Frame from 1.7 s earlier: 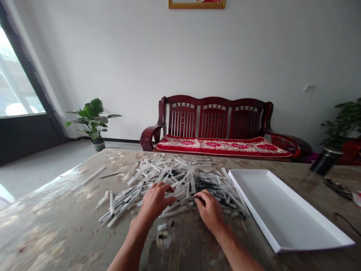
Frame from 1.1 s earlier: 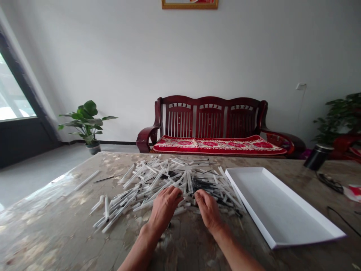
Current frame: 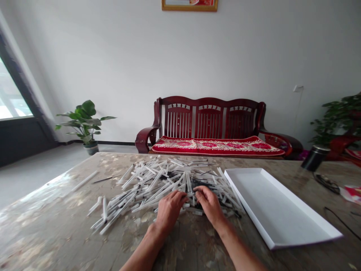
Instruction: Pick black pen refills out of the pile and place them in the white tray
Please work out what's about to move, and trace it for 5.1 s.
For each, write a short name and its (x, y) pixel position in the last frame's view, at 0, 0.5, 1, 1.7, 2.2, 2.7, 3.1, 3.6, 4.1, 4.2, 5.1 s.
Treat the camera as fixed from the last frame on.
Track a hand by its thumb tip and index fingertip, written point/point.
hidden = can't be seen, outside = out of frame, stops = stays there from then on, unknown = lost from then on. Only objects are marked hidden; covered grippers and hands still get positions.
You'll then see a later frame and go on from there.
translucent white pen barrel: (186, 196) (187, 197) (187, 196) (187, 195) (188, 196) (170, 184) (163, 181) (172, 187) (161, 183) (161, 182) hidden
black pen refill: hidden hidden hidden hidden hidden (217, 178) (194, 179) (189, 194) (199, 190) (199, 190) hidden
left hand: (186, 197)/(187, 198) (187, 198)/(188, 199) (187, 198)/(188, 199) (184, 198)/(187, 199) (185, 198)/(187, 199) (174, 188)/(176, 184) (165, 182)/(165, 183) (177, 186)/(175, 186) (166, 181)/(164, 182) (166, 181)/(165, 179) (127, 203)/(128, 194)
right hand: (196, 192)/(193, 193) (196, 192)/(195, 197) (196, 192)/(195, 196) (199, 191)/(196, 190) (202, 190)/(200, 192) (224, 182)/(222, 181) (200, 189)/(198, 183) (194, 191)/(193, 204) (200, 192)/(198, 190) (201, 192)/(200, 188) (194, 201)/(190, 201)

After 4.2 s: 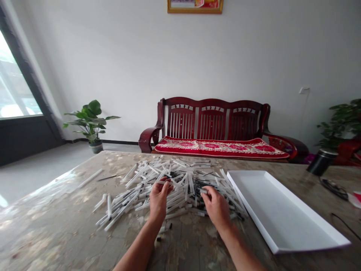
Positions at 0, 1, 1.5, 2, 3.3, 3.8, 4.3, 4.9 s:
left hand: (169, 181)/(167, 179) (130, 201)/(131, 193) unknown
right hand: (203, 193)/(202, 189) (196, 202)/(192, 201) (195, 202)/(190, 204) (194, 203)/(189, 204) (198, 192)/(195, 194) stops

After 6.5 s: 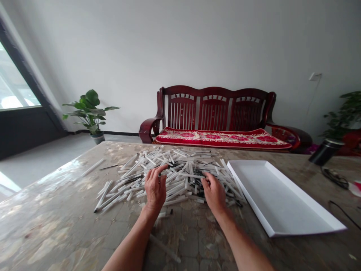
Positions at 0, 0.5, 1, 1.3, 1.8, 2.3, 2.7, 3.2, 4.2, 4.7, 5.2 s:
translucent white pen barrel: (162, 170) (177, 177) (180, 179) (177, 177) hidden hidden hidden hidden hidden hidden hidden
black pen refill: (196, 176) (191, 180) (191, 184) (197, 178) hidden hidden hidden hidden hidden hidden hidden
translucent white pen barrel: hidden hidden hidden hidden (191, 182) (190, 183) (190, 182) (191, 183) (190, 183) (177, 177) (167, 171)
left hand: (163, 173)/(167, 167) (171, 168)/(178, 169) (180, 173)/(181, 178) (178, 173)/(181, 179) (190, 185)/(192, 184) (187, 185)/(189, 185) (189, 186)/(190, 186) (189, 186)/(190, 186) (186, 185)/(189, 184) (182, 181)/(184, 180) (170, 174)/(170, 167)
right hand: (204, 178)/(202, 173) (194, 184)/(189, 180) (193, 185)/(190, 186) (199, 183)/(197, 178) (199, 179)/(199, 184) (199, 182)/(197, 180) stops

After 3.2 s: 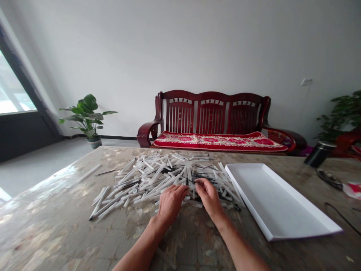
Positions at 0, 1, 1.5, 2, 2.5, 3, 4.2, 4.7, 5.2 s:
translucent white pen barrel: (189, 187) (188, 188) (175, 181) (164, 176) hidden hidden hidden hidden hidden
bunch of white pens: hidden hidden hidden hidden hidden hidden (128, 169) (128, 159) (101, 192)
left hand: (187, 191)/(188, 190) (184, 190)/(188, 189) (180, 185)/(182, 184) (168, 178)/(168, 171) (148, 172)/(150, 168) (156, 179)/(158, 174) (134, 173)/(130, 162) (124, 165)/(125, 166) (103, 197)/(98, 201)

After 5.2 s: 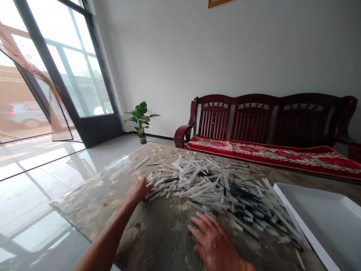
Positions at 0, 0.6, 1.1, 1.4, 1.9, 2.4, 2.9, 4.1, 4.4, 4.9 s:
bunch of white pens: (149, 180) (158, 170) (194, 180) (198, 183) hidden hidden hidden hidden hidden hidden
translucent white pen barrel: hidden hidden hidden hidden hidden hidden (208, 206) (224, 206) stops
left hand: (151, 184)/(147, 186) (156, 180)/(156, 185) (199, 184)/(201, 183) (201, 187)/(201, 175) (193, 180)/(196, 176) (203, 189)/(204, 183) (203, 192)/(200, 191) (220, 208)/(220, 208) stops
right hand: (194, 247)/(187, 229) (206, 226)/(197, 218) (215, 215)/(209, 219) (214, 217)/(207, 217) (211, 217)/(204, 221) (244, 204)/(233, 196) (220, 218)/(216, 223) (233, 201)/(232, 210) (233, 201)/(232, 209) (232, 201)/(231, 206)

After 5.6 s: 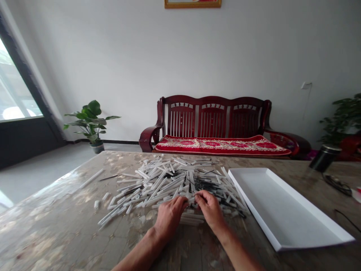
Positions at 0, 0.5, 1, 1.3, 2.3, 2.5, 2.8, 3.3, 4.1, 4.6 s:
translucent white pen barrel: (188, 198) (190, 199) (189, 198) (188, 197) (163, 185) (161, 183) (174, 190) (160, 187) hidden hidden
black pen refill: hidden hidden hidden hidden (217, 175) (214, 175) (189, 195) (202, 190) hidden hidden
left hand: (185, 203)/(187, 204) (186, 202)/(189, 208) (185, 204)/(187, 206) (184, 202)/(185, 205) (167, 186)/(167, 186) (164, 184)/(164, 184) (175, 188)/(174, 188) (164, 183)/(164, 186) (159, 184)/(160, 183) (165, 189)/(165, 188)
right hand: (195, 195)/(193, 197) (196, 195)/(193, 198) (196, 194)/(197, 196) (201, 194)/(198, 192) (224, 182)/(223, 182) (220, 182)/(218, 181) (196, 194)/(189, 202) (205, 192)/(201, 190) (196, 203)/(188, 202) (195, 203)/(188, 203)

